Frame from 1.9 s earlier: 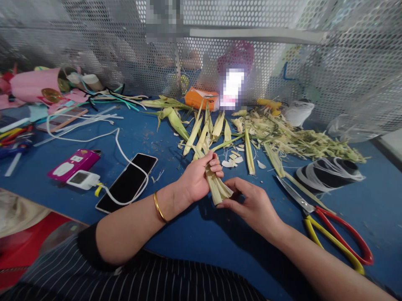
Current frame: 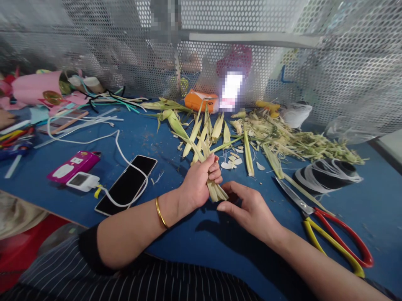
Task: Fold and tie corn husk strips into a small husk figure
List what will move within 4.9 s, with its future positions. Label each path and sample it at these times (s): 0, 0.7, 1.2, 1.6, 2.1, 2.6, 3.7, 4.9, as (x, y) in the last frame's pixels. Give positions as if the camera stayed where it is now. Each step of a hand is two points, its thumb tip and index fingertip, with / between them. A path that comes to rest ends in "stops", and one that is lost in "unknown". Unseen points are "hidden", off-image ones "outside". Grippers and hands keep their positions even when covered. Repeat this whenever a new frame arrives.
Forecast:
bunch of corn husk strips: (214, 187) (214, 197) (221, 194) (242, 172) (245, 179) (241, 182) (230, 196) (243, 201)
left hand: (218, 153)/(217, 160) (224, 150)/(222, 167) (255, 185)/(240, 201) (246, 177)/(236, 198) (250, 187)/(242, 203) (248, 187)/(228, 203) (252, 170)/(253, 177) (256, 168)/(257, 174)
right hand: (214, 204)/(222, 201) (213, 204)/(220, 216) (244, 175)/(245, 180) (252, 172)/(251, 178) (253, 181)/(242, 170) (248, 176)/(248, 180) (262, 164)/(259, 163) (246, 177)/(239, 180)

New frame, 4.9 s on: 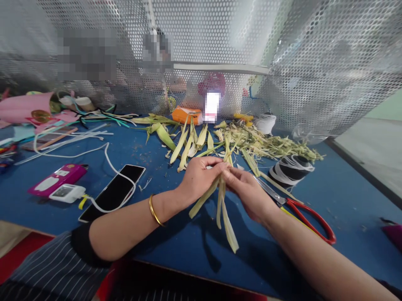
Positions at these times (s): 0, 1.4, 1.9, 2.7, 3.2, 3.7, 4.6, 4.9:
bunch of corn husk strips: (220, 194) (196, 188) (193, 200) (191, 203) (190, 203) (192, 207) (190, 196) (190, 195)
red and yellow handled scissors: (291, 208) (291, 208) (291, 208) (291, 208) (291, 208) (291, 208) (279, 223) (273, 235)
black spool of white string: (290, 171) hidden (289, 172) (286, 178) (284, 184) stops
left hand: (230, 165)/(232, 170) (198, 145)/(199, 148) (210, 162)/(211, 166) (214, 165)/(213, 170) (217, 173)/(218, 176) (221, 180)/(221, 187) (212, 167)/(210, 169) (210, 165)/(210, 169)
right hand: (219, 171)/(217, 177) (256, 167)/(271, 165) (291, 170)/(286, 156) (277, 167)/(274, 171) (241, 186)/(236, 188) (222, 209)/(218, 207) (276, 225)/(269, 200) (281, 225)/(264, 223)

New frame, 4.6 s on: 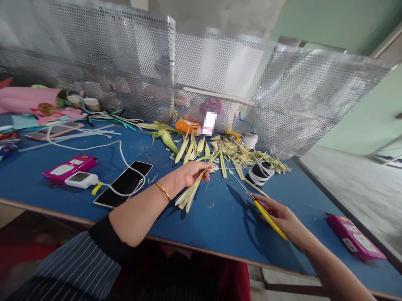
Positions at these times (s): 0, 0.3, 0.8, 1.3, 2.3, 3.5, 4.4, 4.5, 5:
bunch of corn husk strips: (193, 189) (193, 188) (192, 189) (189, 187) (193, 190) (198, 189) (174, 176) (173, 173) (184, 179)
red and yellow handled scissors: (259, 207) (254, 201) (250, 194) (248, 195) stops
piece of thin white string: hidden hidden hidden (215, 171) (212, 167) (227, 174) (223, 170) (222, 172) (230, 182)
left hand: (211, 167)/(211, 167) (210, 165)/(211, 167) (210, 166)/(211, 167) (209, 162)/(208, 165) (215, 168)/(214, 171) (222, 170)/(222, 175) (211, 166)/(211, 172) (209, 167)/(209, 172) (225, 190)/(223, 194)
right hand: (257, 212)/(253, 196) (260, 200)/(249, 205) (250, 186)/(243, 193) (242, 195)/(245, 189) (256, 159)/(262, 154) (235, 168)/(237, 171) (234, 173)/(232, 175) (236, 176)/(231, 178) (238, 174)/(235, 180)

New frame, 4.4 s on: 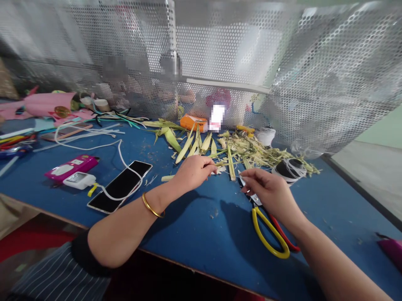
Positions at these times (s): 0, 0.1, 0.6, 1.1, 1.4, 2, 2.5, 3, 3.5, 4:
bunch of corn husk strips: (171, 178) (171, 176) (183, 182) (179, 175) (181, 182) (180, 185) (180, 178) (182, 181) (182, 182) (180, 184)
piece of thin white string: (229, 173) (228, 175) (238, 188) (225, 183) (236, 190) (225, 181) (226, 182) (239, 192) (228, 181) (235, 196)
left hand: (215, 168)/(215, 175) (213, 168)/(212, 175) (231, 197)/(229, 202) (222, 180)/(219, 184) (234, 197)/(233, 200) (223, 177)/(225, 183) (224, 176)/(221, 183) (236, 196)/(235, 201) (225, 177)/(226, 182) (232, 202)/(230, 207)
right hand: (243, 176)/(241, 179) (245, 181)/(240, 183) (248, 178)/(244, 185) (238, 192)/(228, 196) (239, 185)/(238, 193) (232, 191)/(229, 198) (231, 199)/(223, 206) (246, 183)/(249, 187) (234, 185)/(233, 190) (240, 190)/(242, 197)

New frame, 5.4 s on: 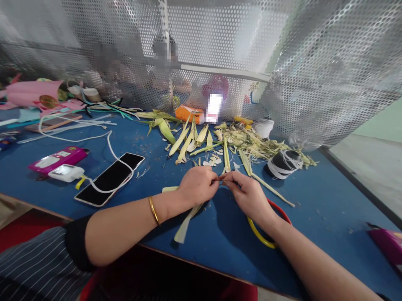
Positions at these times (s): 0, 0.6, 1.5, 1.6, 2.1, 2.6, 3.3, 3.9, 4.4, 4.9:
bunch of corn husk strips: (192, 214) (198, 202) (198, 201) (198, 201) (200, 202) (202, 200) stops
left hand: (216, 181)/(215, 185) (209, 185)/(214, 188) (221, 176)/(217, 185) (221, 177)/(219, 185) (220, 188)/(221, 189) (221, 185)/(220, 185) (218, 184)/(219, 181) (214, 177)/(218, 177) stops
right hand: (226, 181)/(224, 187) (224, 187)/(224, 194) (222, 186)/(223, 196) (222, 186)/(225, 195) (225, 176)/(222, 178) (225, 183)/(222, 187) (226, 179)/(222, 174) (225, 183)/(218, 177) (226, 181)/(219, 181) (227, 180)/(226, 186)

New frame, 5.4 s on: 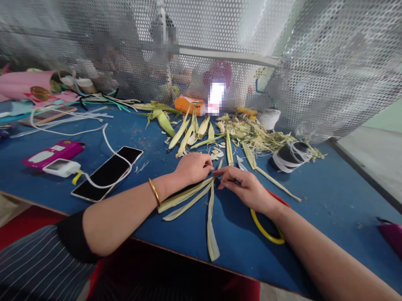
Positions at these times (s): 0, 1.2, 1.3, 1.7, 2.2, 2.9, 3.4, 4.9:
left hand: (211, 167)/(209, 171) (220, 172)/(215, 175) (222, 174)/(216, 176) (220, 181)/(224, 182) (225, 178)/(223, 178) (224, 174)/(221, 173) (224, 174)/(220, 172) (223, 169)/(222, 173)
right hand: (224, 181)/(223, 190) (225, 181)/(227, 188) (223, 179)/(227, 186) (223, 175)/(225, 180) (226, 176)/(222, 176) (225, 180)/(226, 185) (222, 183)/(224, 190) (224, 174)/(224, 176)

